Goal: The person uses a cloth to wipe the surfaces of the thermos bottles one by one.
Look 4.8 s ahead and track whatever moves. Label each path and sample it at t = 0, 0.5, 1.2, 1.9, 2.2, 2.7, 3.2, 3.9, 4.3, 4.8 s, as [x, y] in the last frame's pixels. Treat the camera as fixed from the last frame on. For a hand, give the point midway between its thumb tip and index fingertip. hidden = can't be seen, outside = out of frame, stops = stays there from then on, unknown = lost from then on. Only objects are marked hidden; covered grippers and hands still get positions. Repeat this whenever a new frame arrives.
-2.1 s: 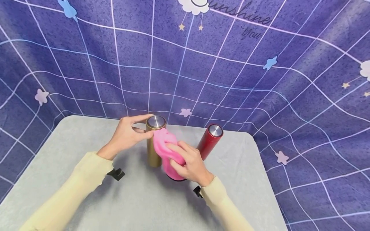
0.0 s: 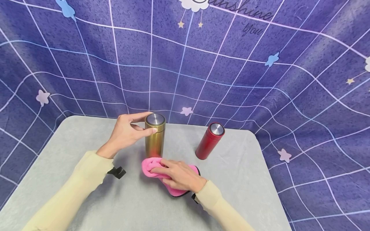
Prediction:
gold thermos bottle: [154, 138] [154, 139] [155, 136] [155, 138] [155, 138] [154, 138] [154, 137] [152, 138] [152, 141] [155, 146]
pink cloth with black trim: [169, 175] [167, 176] [166, 161] [165, 166] [166, 170] [167, 176] [169, 177] [177, 168] [178, 160] [179, 155]
left hand: [150, 122] [150, 122] [151, 124] [150, 124] [149, 123] [148, 122] [147, 121] [144, 127] [145, 131] [150, 138]
right hand: [153, 177] [153, 174] [157, 158] [154, 162] [154, 167] [153, 174] [158, 173] [171, 158] [174, 148] [173, 142]

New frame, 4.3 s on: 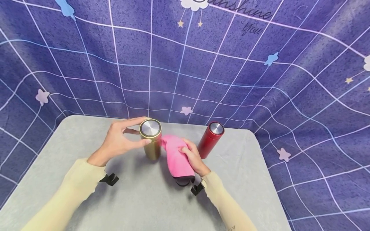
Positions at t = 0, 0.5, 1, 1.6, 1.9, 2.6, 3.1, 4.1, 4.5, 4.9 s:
gold thermos bottle: [151, 141] [155, 145] [158, 151] [159, 156] [158, 155] [156, 154] [154, 152] [154, 152] [154, 153] [157, 154]
pink cloth with black trim: [178, 159] [179, 154] [177, 141] [178, 148] [179, 153] [176, 161] [174, 164] [175, 153] [174, 146] [176, 150]
left hand: [145, 130] [150, 137] [153, 142] [155, 146] [155, 145] [152, 142] [149, 140] [149, 142] [149, 144] [152, 147]
right hand: [174, 148] [172, 141] [167, 130] [157, 133] [156, 137] [157, 146] [154, 147] [155, 137] [158, 133] [156, 133]

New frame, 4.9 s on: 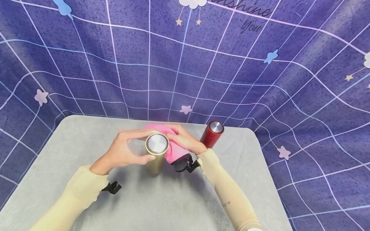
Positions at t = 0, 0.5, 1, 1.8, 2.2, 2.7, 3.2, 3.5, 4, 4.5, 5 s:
gold thermos bottle: [156, 153] [155, 153] [155, 150] [154, 145] [151, 144] [150, 138] [153, 135] stops
pink cloth with black trim: [175, 150] [175, 160] [174, 164] [174, 159] [176, 159] [162, 168] [158, 165] [160, 164] [164, 161] [162, 163] [158, 168]
left hand: [151, 146] [151, 142] [150, 137] [149, 130] [148, 127] [147, 125] [148, 124] [149, 126] [149, 125] [147, 125] [146, 123]
right hand: [155, 132] [156, 141] [157, 147] [162, 143] [169, 145] [158, 161] [141, 161] [139, 159] [136, 153] [133, 156] [134, 160]

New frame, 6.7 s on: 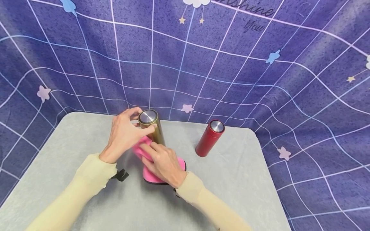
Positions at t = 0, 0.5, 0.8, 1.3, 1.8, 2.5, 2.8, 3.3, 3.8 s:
gold thermos bottle: [152, 130] [152, 130] [152, 130] [153, 131] [153, 130] [152, 128] [150, 128] [149, 126] [150, 140]
pink cloth with black trim: [157, 163] [157, 160] [156, 161] [157, 163] [156, 166] [161, 170] [165, 172] [172, 171] [176, 166]
left hand: [146, 121] [146, 123] [146, 123] [146, 123] [144, 121] [141, 118] [138, 117] [139, 119] [142, 136]
right hand: [137, 152] [135, 149] [135, 150] [138, 151] [142, 154] [149, 157] [154, 158] [162, 156] [168, 150]

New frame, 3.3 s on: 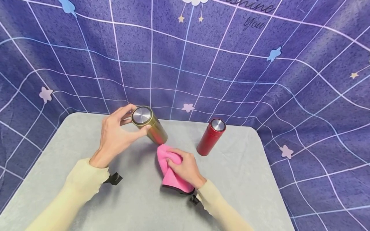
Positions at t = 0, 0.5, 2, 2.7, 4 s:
gold thermos bottle: [150, 125] [150, 139] [148, 148] [153, 146] [155, 143]
pink cloth with black trim: [173, 170] [177, 165] [173, 152] [175, 153] [174, 143]
left hand: [140, 119] [143, 135] [148, 148] [152, 149] [155, 144]
right hand: [163, 155] [169, 150] [164, 136] [165, 137] [162, 148]

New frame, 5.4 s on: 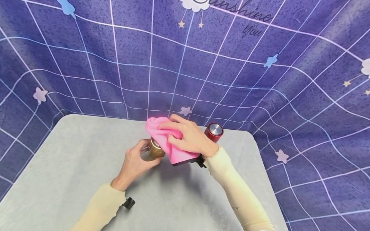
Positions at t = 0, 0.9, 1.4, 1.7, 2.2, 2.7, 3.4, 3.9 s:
gold thermos bottle: [156, 148] [153, 143] [150, 140] [149, 139] [152, 153] [150, 152] [154, 152] [156, 147]
pink cloth with black trim: [171, 141] [171, 143] [168, 148] [166, 150] [171, 148] [171, 148] [173, 143] [175, 145]
right hand: [161, 133] [167, 130] [162, 141] [159, 145] [151, 147] [150, 140] [161, 130] [171, 126]

